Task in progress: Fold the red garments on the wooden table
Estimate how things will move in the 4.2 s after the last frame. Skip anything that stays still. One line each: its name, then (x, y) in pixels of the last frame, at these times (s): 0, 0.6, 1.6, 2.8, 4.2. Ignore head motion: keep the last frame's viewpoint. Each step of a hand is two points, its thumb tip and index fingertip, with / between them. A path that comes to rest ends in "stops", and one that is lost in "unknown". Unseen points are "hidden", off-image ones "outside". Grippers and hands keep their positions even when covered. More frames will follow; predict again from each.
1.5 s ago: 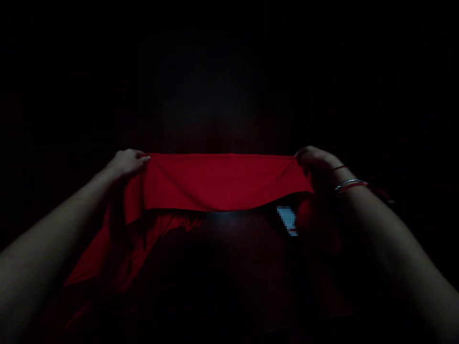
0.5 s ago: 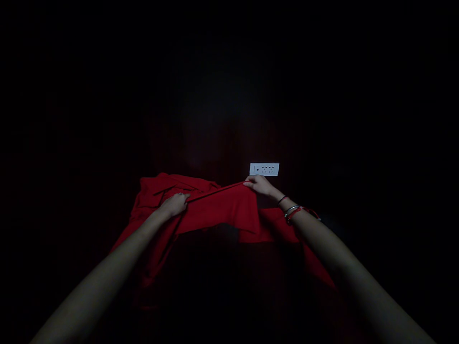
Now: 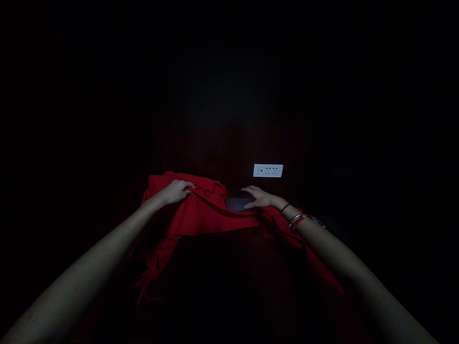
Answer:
red fringed scarf: (222, 221) (233, 189) (224, 237) (221, 231) (248, 225)
left hand: (191, 191)/(194, 193) (163, 200)/(173, 194) (159, 257)/(157, 248) (119, 233)/(125, 229) (216, 226)/(212, 223)
right hand: (245, 209)/(241, 192) (279, 162)/(276, 164) (240, 218)/(237, 212) (212, 210)/(207, 207) (348, 174)/(346, 165)

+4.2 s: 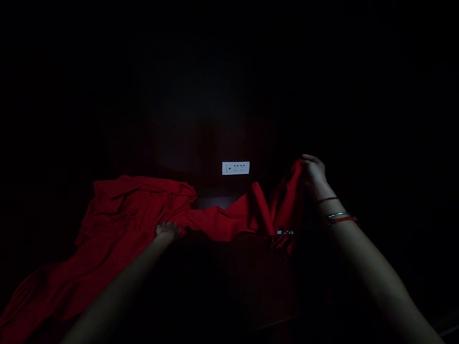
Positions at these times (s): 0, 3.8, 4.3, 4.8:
red fringed scarf: (215, 224) (222, 245) (215, 252) (211, 255)
right hand: (299, 165)/(298, 157) (250, 242)/(243, 234) (243, 267)/(232, 239) (224, 265)/(222, 238)

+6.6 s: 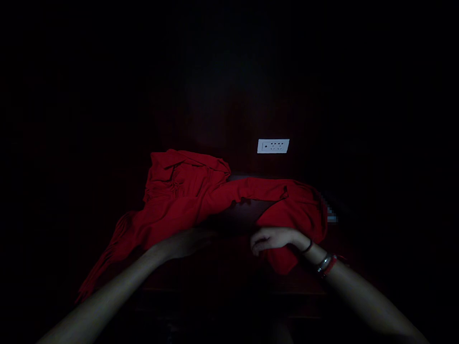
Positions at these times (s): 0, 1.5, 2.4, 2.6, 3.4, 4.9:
red fringed scarf: (233, 239) (233, 242) (232, 237) (233, 234) (239, 229) (257, 227)
left hand: (211, 247)/(220, 239) (200, 271)/(211, 251) (163, 227)/(159, 213) (154, 220)/(154, 219) (208, 203)/(207, 185) (235, 223)/(233, 209)
right hand: (251, 247)/(251, 253) (269, 250)/(266, 249) (221, 230)/(218, 219) (217, 223)/(214, 218) (241, 196)/(236, 190) (270, 227)/(271, 211)

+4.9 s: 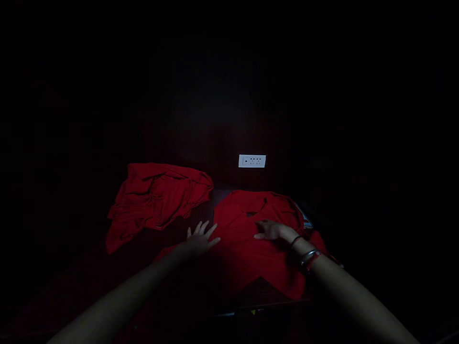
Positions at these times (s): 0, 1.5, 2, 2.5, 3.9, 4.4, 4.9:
red fringed scarf: (240, 239) (236, 237) (237, 234) (235, 227) (234, 216) (232, 225) (231, 226)
left hand: (218, 235)/(215, 222) (197, 221)/(202, 214) (215, 202)/(216, 202) unknown
right hand: (253, 236)/(254, 222) (300, 228)/(298, 220) (260, 237)/(256, 225) (279, 221)/(279, 221) (252, 188)/(249, 191) (256, 202)/(256, 199) (263, 199)/(261, 198)

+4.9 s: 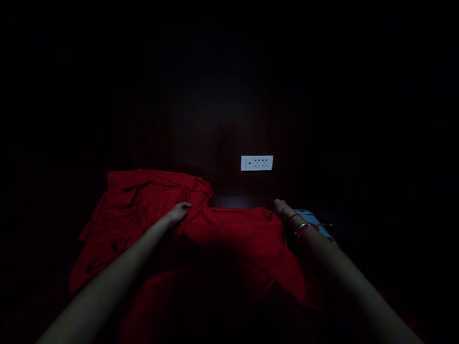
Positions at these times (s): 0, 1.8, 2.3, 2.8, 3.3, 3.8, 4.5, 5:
red fringed scarf: (233, 244) (229, 250) (225, 255) (225, 253) (230, 264) (233, 257) (248, 257) (241, 266)
left hand: (188, 211)/(194, 205) (193, 221)/(195, 218) unknown
right hand: (271, 209)/(269, 207) (266, 250)/(261, 237) (289, 264)/(285, 260) (257, 259)/(253, 251) (272, 278)/(256, 243) (288, 288)/(269, 265) (441, 307)/(393, 284) (341, 261)/(340, 262)

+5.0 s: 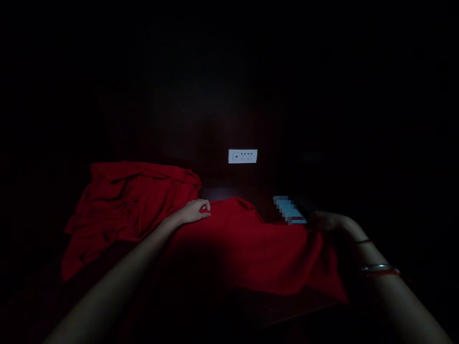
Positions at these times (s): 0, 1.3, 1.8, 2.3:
red fringed scarf: (229, 244) (217, 235) stops
left hand: (208, 215)/(209, 213) (208, 240)/(213, 224) (205, 235)/(209, 222) (208, 247)/(214, 232)
right hand: (308, 232)/(307, 233) (302, 194)/(302, 196) (314, 196)/(319, 200) (279, 244)/(278, 237)

